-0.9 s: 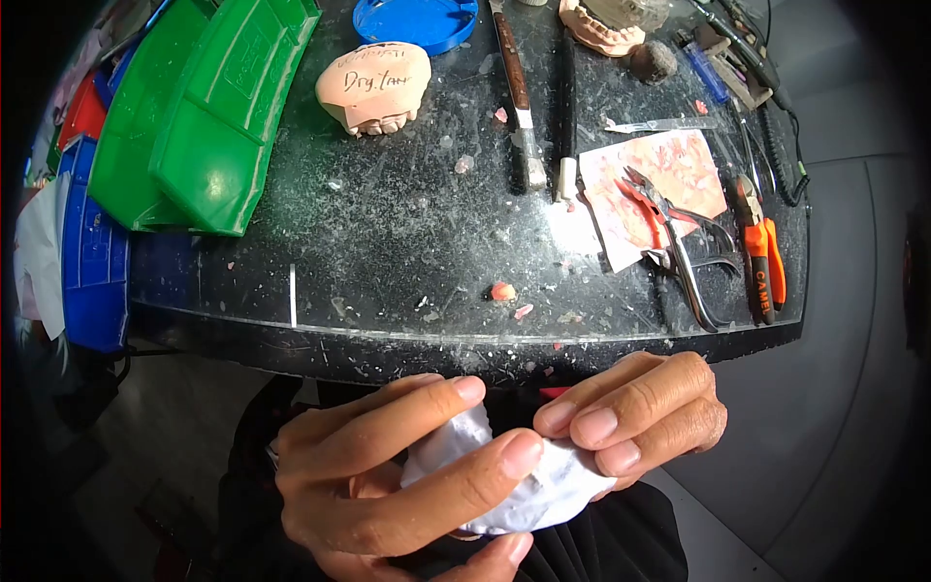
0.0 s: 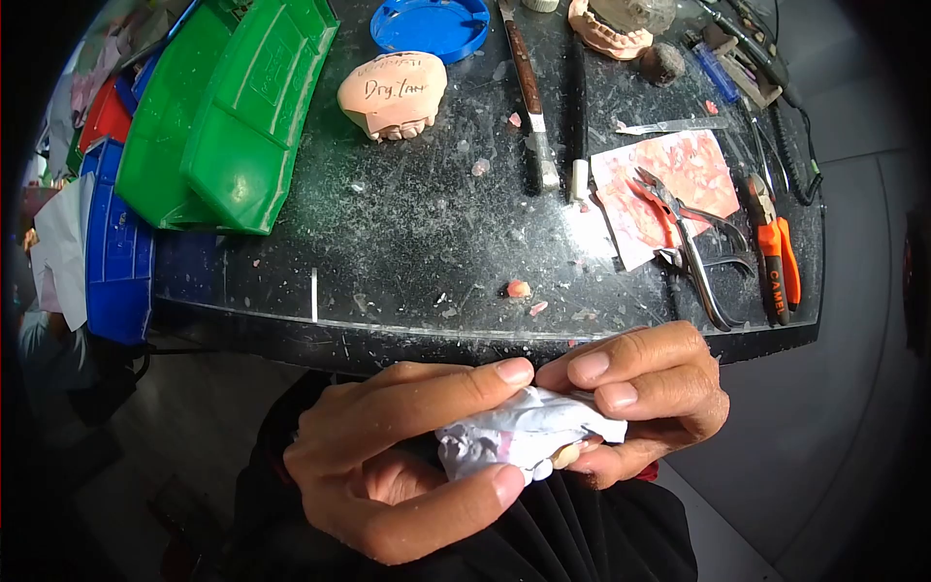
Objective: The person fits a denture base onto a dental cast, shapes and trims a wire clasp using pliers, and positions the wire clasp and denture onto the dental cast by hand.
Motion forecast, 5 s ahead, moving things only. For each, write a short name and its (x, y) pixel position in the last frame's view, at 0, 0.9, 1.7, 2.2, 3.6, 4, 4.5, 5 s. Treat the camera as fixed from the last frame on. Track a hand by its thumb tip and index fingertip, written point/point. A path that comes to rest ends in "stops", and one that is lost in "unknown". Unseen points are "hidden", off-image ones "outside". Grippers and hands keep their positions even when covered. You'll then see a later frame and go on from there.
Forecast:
white dental cast with denture base: (527, 432) (527, 413) (526, 405) (525, 403) (510, 399) (509, 389) stops
left hand: (551, 464)/(527, 472) (513, 447)/(517, 444) (511, 446)/(512, 439) (517, 444)/(512, 429) (509, 439)/(506, 432) (503, 435)/(505, 425) (507, 421)/(497, 412) (505, 439)/(500, 427)
right hand: (549, 465)/(591, 393) (512, 500)/(555, 430) (505, 451)/(531, 425) (509, 442)/(534, 428) (512, 462)/(557, 396) (524, 450)/(557, 387) (511, 453)/(515, 390) (504, 454)/(540, 378)

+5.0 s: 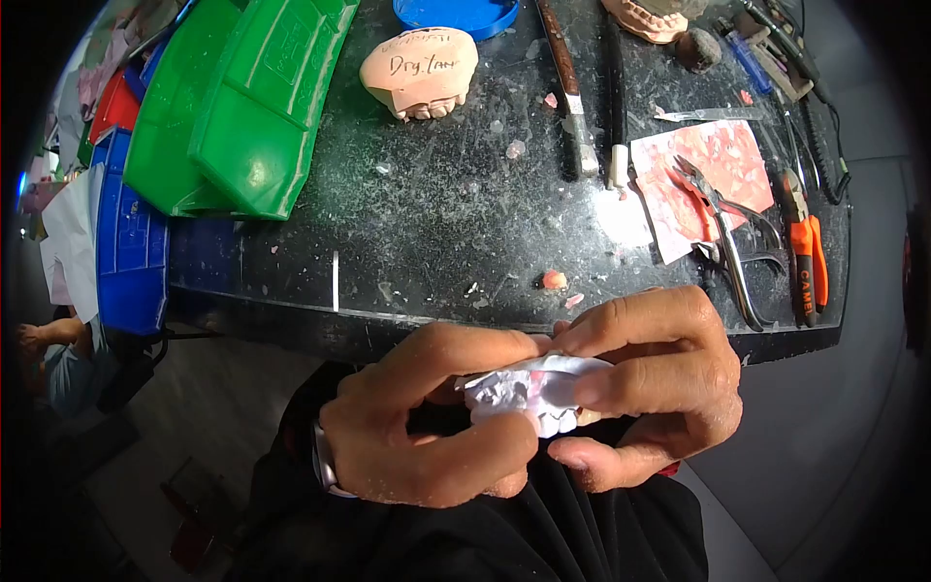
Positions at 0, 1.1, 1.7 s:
white dental cast with denture base: (543, 391) (542, 363) (541, 317)
left hand: (537, 441)/(537, 433) (518, 408)/(500, 375) (525, 370)/(493, 325)
right hand: (537, 459)/(582, 381) (549, 431)/(608, 351) (537, 375)/(597, 300)

